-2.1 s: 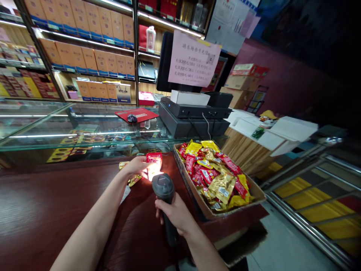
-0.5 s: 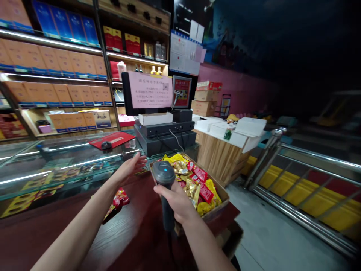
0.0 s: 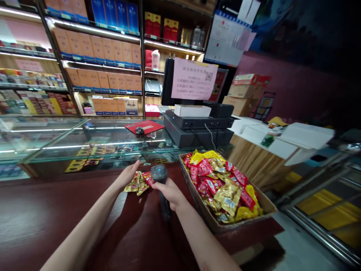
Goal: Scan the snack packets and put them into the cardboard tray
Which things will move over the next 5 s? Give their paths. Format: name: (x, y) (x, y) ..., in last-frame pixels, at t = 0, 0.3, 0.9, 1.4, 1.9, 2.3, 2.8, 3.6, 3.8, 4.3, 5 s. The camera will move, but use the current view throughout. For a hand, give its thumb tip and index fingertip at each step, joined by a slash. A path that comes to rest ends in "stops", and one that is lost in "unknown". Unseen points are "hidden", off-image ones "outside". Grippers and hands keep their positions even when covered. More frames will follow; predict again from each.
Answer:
handheld barcode scanner: (161, 184) (163, 185) (180, 193) (182, 193) (171, 208) (172, 208) (186, 200) (273, 175) (277, 177) (220, 188) (170, 198)
red snack packet: (148, 178) (148, 178) (169, 186) (168, 178) (165, 176) (164, 175) (169, 179) (225, 164) (222, 165) (222, 165) hidden
gold snack packet: (142, 187) (142, 187) (142, 187) (142, 187) (142, 187) (142, 187) (142, 187) (142, 187) (142, 187) (142, 187) (158, 196)
left hand: (141, 162)/(144, 165) (149, 178)/(153, 175) (168, 180)/(168, 179) (167, 175)/(168, 174) (165, 172)/(164, 172) (164, 172)/(164, 172) (170, 173)/(171, 175) (243, 153)/(235, 149) (238, 149)/(229, 145) (184, 157)/(179, 153) (158, 195)/(156, 194)
right hand: (152, 186)/(152, 180) (155, 183)/(154, 180) (173, 192)/(172, 188) (177, 188)/(177, 182) (162, 210)/(165, 215) (162, 209)/(165, 216) (179, 200)/(180, 192) (263, 172)/(261, 168) (266, 172)/(262, 167) (211, 189)/(206, 180) (163, 198)/(160, 195)

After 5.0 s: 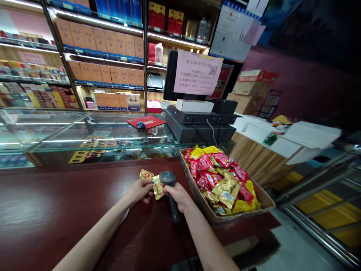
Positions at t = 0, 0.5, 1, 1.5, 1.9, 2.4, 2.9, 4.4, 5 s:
handheld barcode scanner: (170, 189) (179, 187) (172, 191) (173, 191) (195, 194) (269, 189) (267, 174) (159, 181) (187, 182)
gold snack packet: (158, 187) (166, 177) (165, 173) (165, 172) (175, 181) (229, 170) hidden hidden hidden
gold snack packet: (146, 176) (146, 176) (146, 176) (146, 176) (146, 176) (146, 176) (146, 176) (149, 178) (167, 171)
left hand: (158, 187)/(156, 186) (167, 181)/(167, 176) (167, 180)/(163, 173) (167, 180)/(165, 173) (179, 185)/(179, 178) (236, 166)/(229, 163) unknown
right hand: (163, 190)/(160, 186) (171, 185)/(169, 179) (161, 188)/(163, 194) (162, 189)/(163, 194) (185, 193)/(185, 181) (254, 183)/(248, 175) (259, 169)/(250, 166) (153, 184)/(150, 178) (178, 179)/(178, 177)

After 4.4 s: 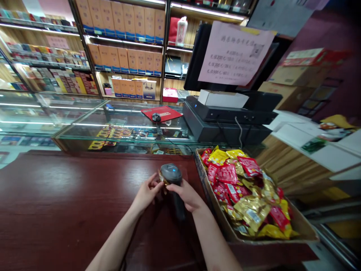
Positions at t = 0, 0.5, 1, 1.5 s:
handheld barcode scanner: (173, 185) (207, 194) (193, 200) (192, 201)
gold snack packet: (162, 178) (178, 173) (179, 169) (179, 169)
left hand: (164, 183)/(161, 176) (184, 178)/(175, 176) (184, 181)/(182, 172) (183, 180)/(183, 172)
right hand: (167, 188)/(164, 181) (197, 190)/(196, 185) (182, 198)/(183, 205) (180, 199)/(181, 205)

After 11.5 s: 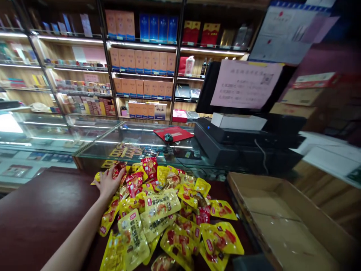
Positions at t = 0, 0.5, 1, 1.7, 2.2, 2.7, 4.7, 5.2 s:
long pale yellow snack packet: (133, 238) (133, 238) (133, 238) outside (132, 243) (141, 222) (209, 208) (211, 210)
small red snack packet: (118, 170) (128, 173) (123, 186) stops
left hand: (123, 170)/(117, 166) (134, 171)/(126, 169) (118, 187)/(116, 182) outside/(134, 258) (144, 241)/(140, 255) (155, 246)/(150, 229) (220, 218)/(213, 205) (221, 219)/(214, 205)

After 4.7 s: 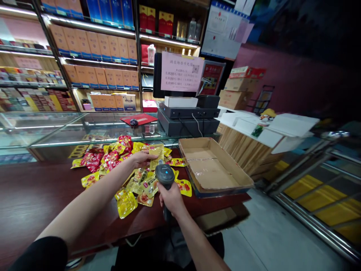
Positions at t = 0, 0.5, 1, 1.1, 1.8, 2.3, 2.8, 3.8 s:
handheld barcode scanner: (165, 184) (165, 184) (165, 184) (168, 182) (241, 148) (210, 159) (174, 188) (158, 158)
long pale yellow snack packet: (156, 155) (156, 155) (156, 155) (157, 154) (218, 146) (219, 160) (220, 175) (220, 175)
long pale yellow snack packet: (150, 181) (150, 181) (150, 181) (150, 181) (150, 181) (150, 181) (150, 181) (151, 142)
left hand: (160, 157)/(159, 153) (160, 157)/(159, 153) (160, 156)/(159, 154) (160, 157)/(160, 154) (203, 127)/(215, 141) (177, 137)/(181, 147) (152, 182)/(153, 176) (154, 151)/(151, 147)

